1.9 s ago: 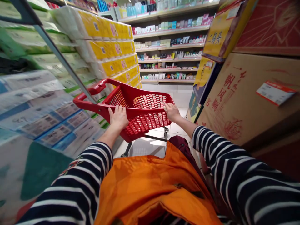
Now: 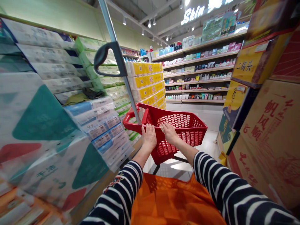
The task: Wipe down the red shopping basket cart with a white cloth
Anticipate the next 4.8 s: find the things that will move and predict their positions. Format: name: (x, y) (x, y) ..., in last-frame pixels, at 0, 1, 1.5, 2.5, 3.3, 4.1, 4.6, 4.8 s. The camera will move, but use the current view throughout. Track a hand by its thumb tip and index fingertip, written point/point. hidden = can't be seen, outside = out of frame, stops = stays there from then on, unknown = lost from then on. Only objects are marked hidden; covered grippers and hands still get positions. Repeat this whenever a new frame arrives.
red shopping cart: (167, 132) (170, 130) (175, 128) (174, 130) (176, 130) (175, 125) stops
small white cloth: (161, 127) (165, 125) (160, 123) (147, 84) (151, 100) (156, 121) (167, 120) (172, 119)
left hand: (153, 136)/(154, 125) (147, 132)/(148, 122) (151, 130)/(152, 121) (153, 124)/(146, 112) (151, 124)/(144, 113) (149, 125)/(150, 119) (162, 126)/(160, 119) (168, 128)/(167, 118)
right hand: (165, 131)/(161, 124) (167, 126)/(164, 121) (162, 128)/(157, 120) (152, 95)/(145, 90) (154, 108)/(147, 103) (159, 128)/(154, 122) (170, 125)/(164, 119) (175, 122)/(168, 117)

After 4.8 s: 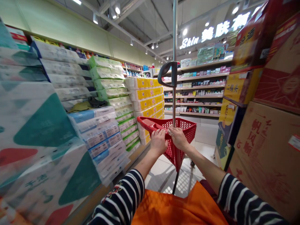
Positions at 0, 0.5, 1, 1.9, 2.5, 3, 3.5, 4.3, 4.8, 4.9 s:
red shopping cart: (171, 136) (169, 139) (170, 138) (168, 138) stops
small white cloth: (170, 131) (171, 130) (185, 128) (176, 129) (166, 127) (171, 126) (172, 126) (157, 123) (168, 125) (161, 123)
left hand: (166, 139)/(165, 130) (165, 142)/(164, 130) (162, 137)/(160, 126) (159, 138)/(157, 127) (160, 141)/(158, 127) (159, 141)/(158, 128) (154, 141)/(153, 128) (151, 140)/(150, 129) (156, 140)/(155, 128) (156, 140)/(156, 128)
right hand: (172, 134)/(167, 128) (173, 132)/(169, 131) (185, 128)/(182, 130) (178, 132)/(175, 124) (168, 130)/(165, 123) (172, 129)/(170, 123) (173, 128)/(171, 122) (156, 132)/(153, 127) (169, 131)/(166, 125) (162, 132)/(158, 126)

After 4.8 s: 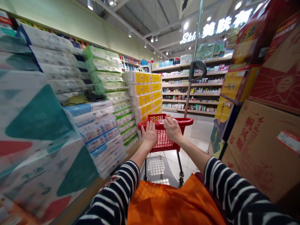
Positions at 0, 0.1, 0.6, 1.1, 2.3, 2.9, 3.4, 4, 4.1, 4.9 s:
small white cloth: (166, 120) (160, 118) (166, 119) (177, 121) (172, 119) (168, 120) (165, 120) (180, 120) (182, 121) (187, 124)
left hand: (154, 135)/(153, 123) (154, 135)/(154, 123) (158, 134)/(157, 122) (157, 135)/(157, 123) (150, 136)/(149, 124) (153, 137)/(152, 125) (157, 138)/(154, 125) (175, 141)/(173, 126) (176, 141)/(174, 126) (182, 143)/(179, 127)
right hand: (167, 126)/(164, 120) (160, 127)/(156, 121) (168, 126)/(165, 120) (179, 125)/(176, 118) (173, 123)/(170, 117) (170, 124)/(166, 119) (167, 128)/(163, 122) (182, 122)/(177, 118) (184, 123)/(178, 119) (190, 126)/(183, 124)

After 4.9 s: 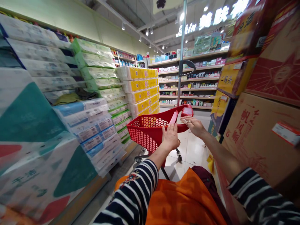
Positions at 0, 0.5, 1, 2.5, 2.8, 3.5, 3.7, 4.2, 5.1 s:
red shopping cart: (157, 130) (156, 134) (156, 135) (153, 136) (153, 135) stops
small white cloth: (184, 119) (176, 126) (172, 126) (163, 129) (161, 130) (148, 133) (154, 132) (134, 138) (159, 127)
left hand: (178, 139)/(176, 123) (172, 141)/(170, 126) (168, 141)/(165, 127) (152, 148)/(149, 134) unknown
right hand: (186, 121)/(180, 120) (178, 128)/(175, 124) (174, 127)/(172, 124) (165, 131)/(163, 126) (162, 132)/(161, 127) (149, 138)/(147, 134) (156, 135)/(153, 129) (136, 142)/(134, 138) (160, 128)/(159, 126)

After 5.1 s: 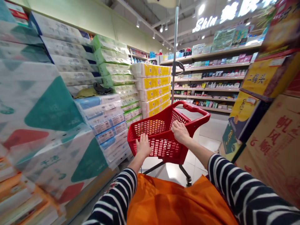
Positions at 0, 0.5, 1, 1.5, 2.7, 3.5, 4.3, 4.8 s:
small white cloth: (172, 128) (190, 120) (164, 128) (133, 141) (156, 147) (165, 130) (176, 138) (173, 129)
left hand: (149, 147)/(147, 134) (160, 145)/(158, 134) (147, 149)/(146, 137) (133, 162)/(129, 150) (151, 163)/(148, 148) (165, 158)/(163, 144) (174, 160)/(173, 144) (173, 157)/(172, 142)
right hand: (173, 129)/(172, 126) (190, 122)/(189, 117) (166, 137)/(161, 132) (138, 149)/(132, 145) (160, 151)/(154, 148) (174, 138)/(167, 135) (184, 145)/(177, 142) (180, 139)/(173, 134)

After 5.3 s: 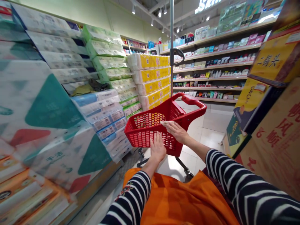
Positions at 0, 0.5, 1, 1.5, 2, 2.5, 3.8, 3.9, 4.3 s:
red shopping cart: (159, 127) (161, 126) (160, 126) (159, 127) (163, 126) (166, 126) (171, 124) stops
small white cloth: (164, 122) (152, 128) (147, 128) (180, 105) (169, 118) (174, 120) (174, 134) (175, 134) (185, 130)
left hand: (162, 146)/(160, 133) (156, 150)/(152, 137) (152, 149)/(149, 136) (148, 137)/(146, 127) (154, 141)/(152, 128) (164, 143)/(160, 130) (165, 151)/(163, 136) (160, 150)/(159, 135) (162, 149)/(162, 135)
right hand: (171, 131)/(165, 128) (159, 135)/(153, 132) (153, 136)/(147, 132) (183, 111)/(180, 105) (172, 123)/(168, 119) (176, 124)/(172, 120) (172, 137)/(169, 135) (174, 136)/(171, 134) (186, 135)/(181, 129)

